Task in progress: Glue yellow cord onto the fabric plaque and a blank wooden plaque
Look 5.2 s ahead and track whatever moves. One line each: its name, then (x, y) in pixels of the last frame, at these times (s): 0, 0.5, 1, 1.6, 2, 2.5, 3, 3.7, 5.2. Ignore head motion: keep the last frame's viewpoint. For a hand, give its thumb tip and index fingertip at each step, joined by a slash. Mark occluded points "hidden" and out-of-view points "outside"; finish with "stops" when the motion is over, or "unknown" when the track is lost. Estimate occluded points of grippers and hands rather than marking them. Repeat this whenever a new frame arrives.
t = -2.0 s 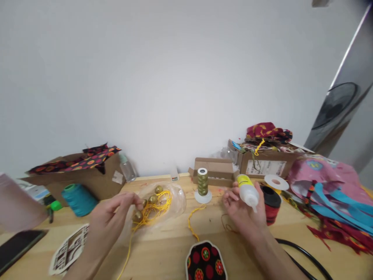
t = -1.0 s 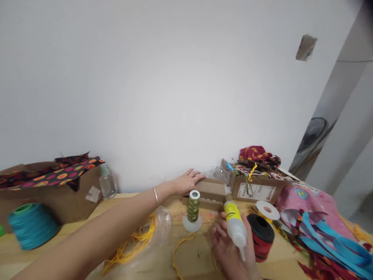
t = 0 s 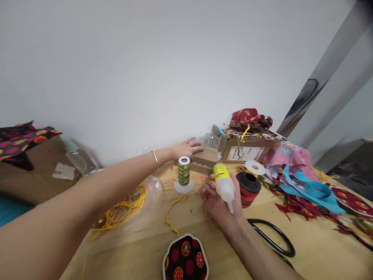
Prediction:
glue bottle with yellow label: (224, 183) (224, 184) (224, 183) (225, 184) (225, 184) (202, 212) (203, 212) (217, 198) (220, 196)
left hand: (191, 160)/(190, 162) (191, 161)/(189, 164) (193, 165)/(195, 163) (193, 166)/(195, 165) (182, 147)/(178, 147) (150, 200)/(148, 210) (114, 183)/(102, 204) (79, 202)/(65, 207) (111, 234)/(109, 236)
right hand: (230, 171)/(216, 177) (232, 170)/(216, 177) (229, 171)/(216, 177) (230, 170)/(217, 177) (229, 172)/(217, 178) (195, 217)/(196, 206) (190, 219)/(199, 210) (204, 204)/(210, 195) (213, 198)/(215, 192)

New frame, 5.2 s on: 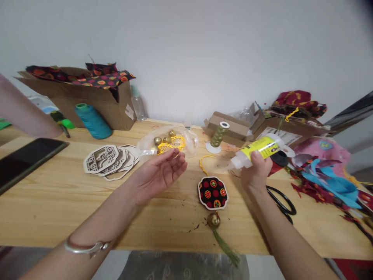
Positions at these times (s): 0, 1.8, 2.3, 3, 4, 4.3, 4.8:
glue bottle with yellow label: (256, 151) (240, 184) (236, 184) stops
left hand: (172, 153)/(177, 150) (201, 194)/(202, 199) (202, 195)/(208, 198) stops
right hand: (252, 150)/(251, 149) (222, 184)/(233, 174) (219, 184)/(239, 166) (218, 184)/(237, 166) (216, 190)/(235, 170) (218, 186)/(236, 168) (219, 186)/(236, 169)

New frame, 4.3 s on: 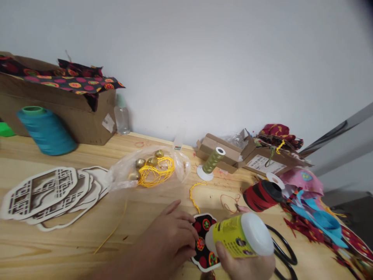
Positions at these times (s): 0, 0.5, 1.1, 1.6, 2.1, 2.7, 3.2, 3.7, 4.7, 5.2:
glue bottle with yellow label: (239, 236) (239, 237) (266, 220) (267, 220) (267, 219) (267, 218) (265, 216) (263, 216) (264, 194) (261, 183)
black patterned fabric plaque: (204, 243) (204, 242) (210, 242) (211, 241) (216, 241) (212, 239) (212, 240) (211, 240) (214, 236) (215, 217)
left hand: (196, 251)/(201, 257) (196, 251)/(199, 257) (198, 249)/(199, 251) (201, 240)/(207, 240) (193, 243)/(206, 227) (188, 251)/(204, 238) (189, 256)/(204, 237) (191, 261)/(205, 242) (197, 248)/(207, 209) unknown
right hand: (217, 234)/(238, 208) (218, 236)/(237, 209) (255, 214)/(254, 218) (256, 215)/(253, 215) (256, 213)/(256, 215) (258, 211)/(255, 212) (255, 210)/(254, 210) (254, 209)/(253, 210) (265, 189)/(255, 189) (269, 175)/(252, 174)

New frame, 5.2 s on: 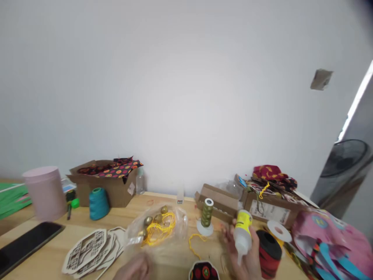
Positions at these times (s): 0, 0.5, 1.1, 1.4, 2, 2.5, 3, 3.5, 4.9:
glue bottle with yellow label: (242, 233) (231, 231) (232, 226) (231, 228) (230, 226) (228, 226) (229, 230) (229, 228) hidden
right hand: (245, 224)/(237, 223) (234, 222)/(223, 224) stops

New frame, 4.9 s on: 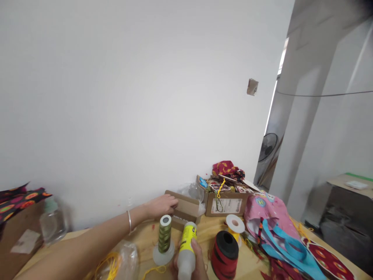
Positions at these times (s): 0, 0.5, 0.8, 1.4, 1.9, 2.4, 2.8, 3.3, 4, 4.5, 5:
glue bottle with yellow label: hidden (187, 251) (185, 249) (194, 256) outside outside outside outside outside outside outside
left hand: (175, 215)/(177, 210) (173, 203)/(174, 199) (165, 193)/(168, 192) outside outside outside outside outside outside outside outside

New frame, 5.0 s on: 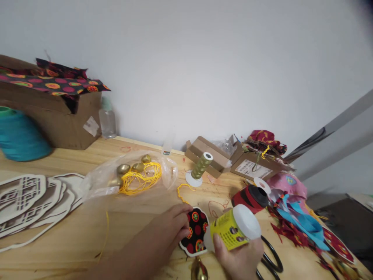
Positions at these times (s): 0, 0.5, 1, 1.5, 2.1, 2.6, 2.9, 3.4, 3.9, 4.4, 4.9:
glue bottle with yellow label: (233, 228) (236, 226) (233, 225) (236, 228) (234, 227) (251, 218) (252, 216) (260, 216) stops
left hand: (188, 227)/(191, 234) (188, 229)/(192, 235) (187, 228)/(190, 236) (187, 231)/(189, 238) (187, 231)/(187, 238) (187, 230)/(190, 237) (200, 237)/(206, 245) (198, 235)/(208, 241) (193, 248)/(209, 237) (192, 248)/(206, 242) (193, 251)/(208, 244)
right hand: (215, 229)/(222, 219) (219, 225)/(227, 222) (217, 226)/(225, 220) (214, 229)/(225, 216) (215, 229)/(225, 209) (237, 213)/(240, 216) (241, 210)/(244, 214) (247, 210)/(250, 213) stops

